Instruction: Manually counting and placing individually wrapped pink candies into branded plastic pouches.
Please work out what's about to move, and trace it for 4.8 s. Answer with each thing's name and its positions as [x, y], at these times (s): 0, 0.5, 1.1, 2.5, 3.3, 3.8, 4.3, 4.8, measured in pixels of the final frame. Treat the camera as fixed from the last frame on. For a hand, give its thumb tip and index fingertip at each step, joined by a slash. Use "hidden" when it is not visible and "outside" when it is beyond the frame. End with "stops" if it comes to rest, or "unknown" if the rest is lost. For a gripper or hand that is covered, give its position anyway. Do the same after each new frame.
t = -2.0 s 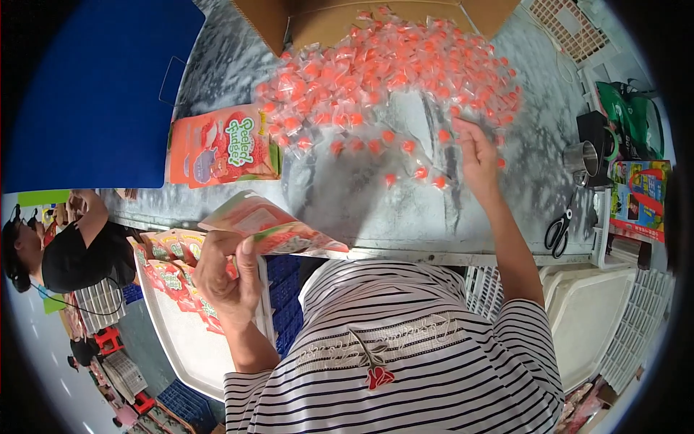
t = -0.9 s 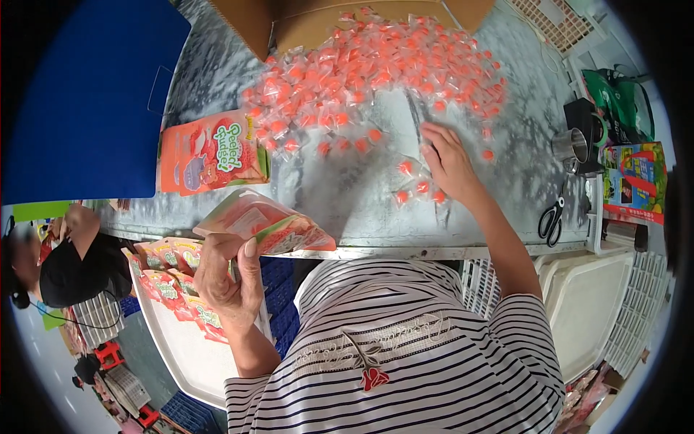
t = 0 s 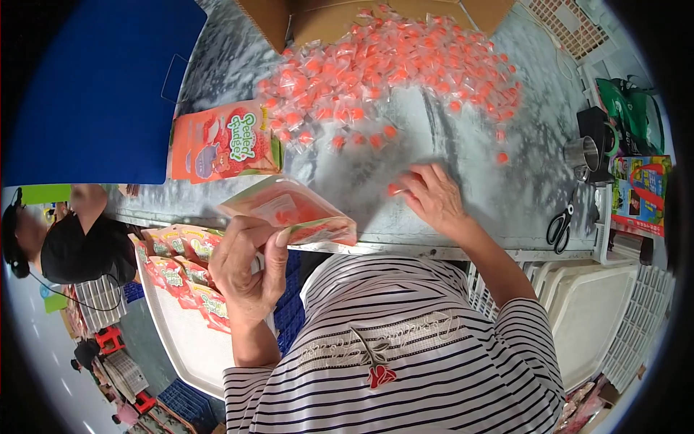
pink Peeled Fudge pouch: [288, 213] [322, 218] [297, 211] [348, 269] [329, 257] [325, 251] [312, 265] [192, 300]
handful of wrapped pink candies: [410, 187] [437, 168] [339, 187] hidden hidden hidden hidden hidden
left hand: [281, 225]/[274, 230] [352, 220]/[345, 219] [369, 234]/[355, 234] [376, 229]/[382, 195] [327, 215]/[336, 214] [325, 216]/[332, 205] [327, 218]/[330, 199] [213, 237]/[190, 218]
right hand: [405, 197]/[403, 180] [436, 177]/[435, 166] [342, 178]/[329, 157] [393, 267]/[391, 240] [387, 185]/[378, 189] [379, 187]/[366, 189] [363, 200]/[352, 191] [253, 187]/[256, 190]

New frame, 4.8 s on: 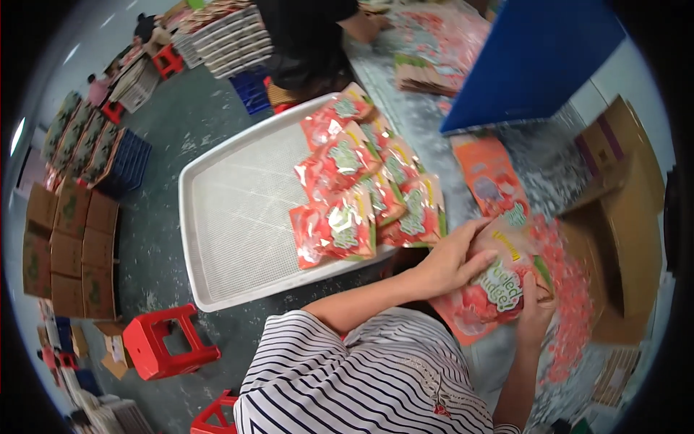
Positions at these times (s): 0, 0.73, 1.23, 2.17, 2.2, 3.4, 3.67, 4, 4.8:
pink Peeled Fudge pouch: [493, 282] [317, 149] [340, 115] stops
pink Peeled Fudge pouch: [490, 179] [490, 179] [490, 179] [487, 189] [488, 190] [491, 254] [494, 315] [472, 333] [471, 319]
left hand: [493, 256]/[488, 219] [341, 179]/[302, 143] [343, 136]/[328, 109] [494, 250]/[506, 215] [492, 250]/[504, 215] [494, 292]/[520, 280] [483, 330]/[507, 332] [467, 339]/[478, 337] [474, 347]/[480, 341]
right hand: [528, 277]/[520, 275] [400, 244]/[394, 229] [446, 281]/[440, 275] [468, 347]/[464, 338] [468, 349]/[464, 340] [499, 290]/[498, 295] [491, 338]/[486, 342] [480, 346]/[475, 351] [513, 302]/[534, 291]

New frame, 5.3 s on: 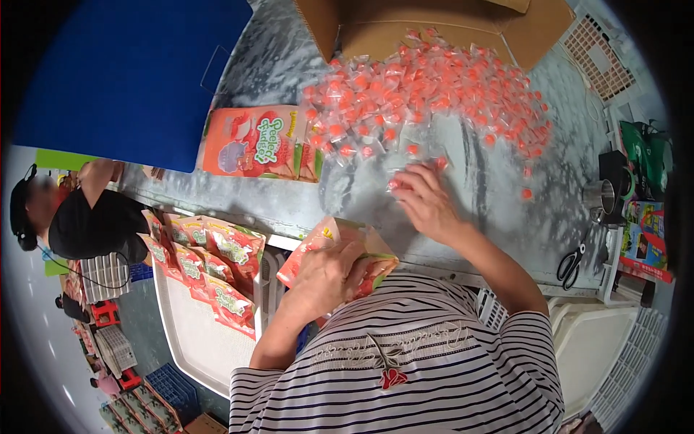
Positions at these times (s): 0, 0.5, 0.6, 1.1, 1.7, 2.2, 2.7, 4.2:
handful of wrapped pink candies: [415, 177] [418, 187] [418, 187] [405, 183] [423, 187] [403, 194] [393, 214] hidden
left hand: [365, 264]/[363, 254] [358, 261]/[356, 248] [356, 260]/[356, 246] [364, 263]/[361, 251] [364, 257]/[363, 242] [360, 254]/[359, 239] [391, 261]/[394, 249] [358, 260]/[353, 251]
right hand: [408, 200]/[397, 191] [446, 172]/[438, 163] [449, 173]/[440, 165] [382, 200]/[391, 169] [420, 193]/[415, 187] [396, 196]/[393, 187] [390, 229]/[388, 205] [365, 146]/[370, 120]

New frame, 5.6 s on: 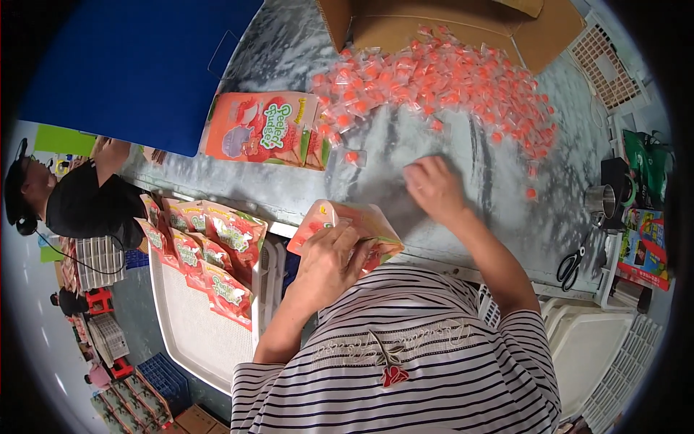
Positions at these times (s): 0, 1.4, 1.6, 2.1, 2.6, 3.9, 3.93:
pink Peeled Fudge pouch: [345, 237] [321, 223] [321, 223] [332, 224] [315, 227] [322, 221] [322, 219]
handful of wrapped pink candies: [421, 177] [394, 215] [397, 220] hidden hidden hidden hidden
handful of wrapped pink candies: hidden hidden hidden [342, 126] [338, 122] [393, 171] [393, 172]
left hand: [367, 246]/[359, 243] [335, 228]/[327, 229] [332, 226]/[323, 226] [372, 242]/[364, 235] [340, 242]/[326, 244] [346, 232]/[339, 228] [347, 231]/[341, 226]
right hand: [410, 179]/[409, 170] [390, 205]/[389, 177] [394, 226]/[384, 210] [385, 219]/[369, 198] [325, 143]/[321, 107] [367, 201]/[356, 175] [372, 199]/[361, 173]

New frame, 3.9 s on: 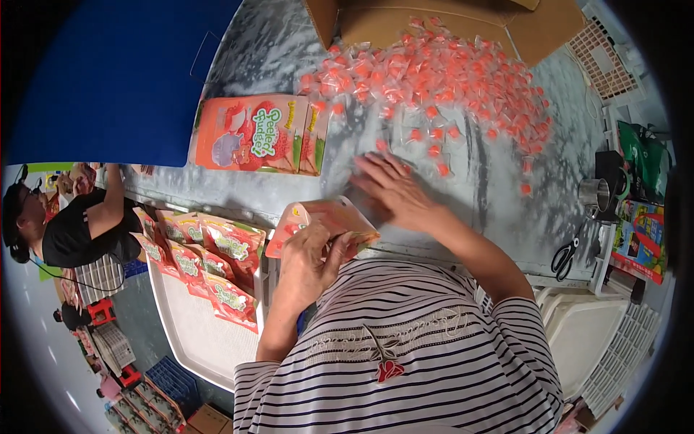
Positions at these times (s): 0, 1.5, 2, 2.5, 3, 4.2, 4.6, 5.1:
pink Peeled Fudge pouch: [322, 228] [323, 228] [338, 223] [360, 211] [374, 211] [392, 234] [407, 240] [395, 227]
handful of wrapped pink candies: [390, 174] [385, 203] [398, 196] [384, 181] hidden hidden hidden hidden
left hand: [348, 238]/[341, 234] [346, 236]/[341, 232] [384, 234]/[375, 231] [417, 229]/[416, 217] [417, 228]/[406, 228] [381, 219]/[398, 201] [398, 221]/[416, 223] [373, 207]/[398, 217]
right hand: [370, 199]/[358, 173] [381, 215]/[371, 195] [389, 200]/[385, 190] [372, 151]/[388, 136] [404, 161]/[383, 141] [421, 258]/[396, 210] [438, 253]/[435, 238] [421, 227]/[419, 211]

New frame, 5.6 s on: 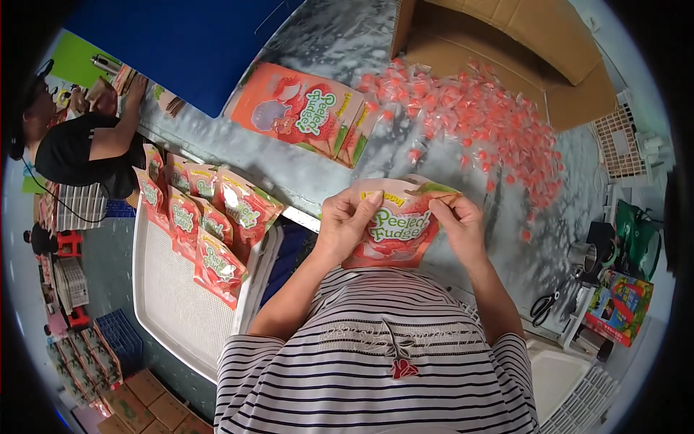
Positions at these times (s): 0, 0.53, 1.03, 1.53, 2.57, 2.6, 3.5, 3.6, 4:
pink Peeled Fudge pouch: [397, 224] [401, 227] [399, 215] [254, 203] [162, 238] stops
pink Peeled Fudge pouch: [295, 109] [295, 109] [295, 109] [295, 109] [295, 109] [295, 109] [316, 126] [331, 136] [373, 216]
left hand: [373, 192]/[380, 204] [390, 199]/[392, 197] [394, 194]/[381, 173] [355, 214]/[275, 167] [190, 214]/[172, 216] [191, 214]/[174, 214] [250, 207]/[236, 192] [263, 207]/[248, 190] [382, 254]/[414, 230]
right hand: [432, 202]/[427, 196] [422, 211]/[414, 203] [433, 191]/[425, 195] [333, 179]/[324, 155] [375, 146]/[381, 143] [370, 141]/[377, 139] [361, 126]/[362, 131] [383, 140]/[382, 149] [398, 231]/[400, 228]

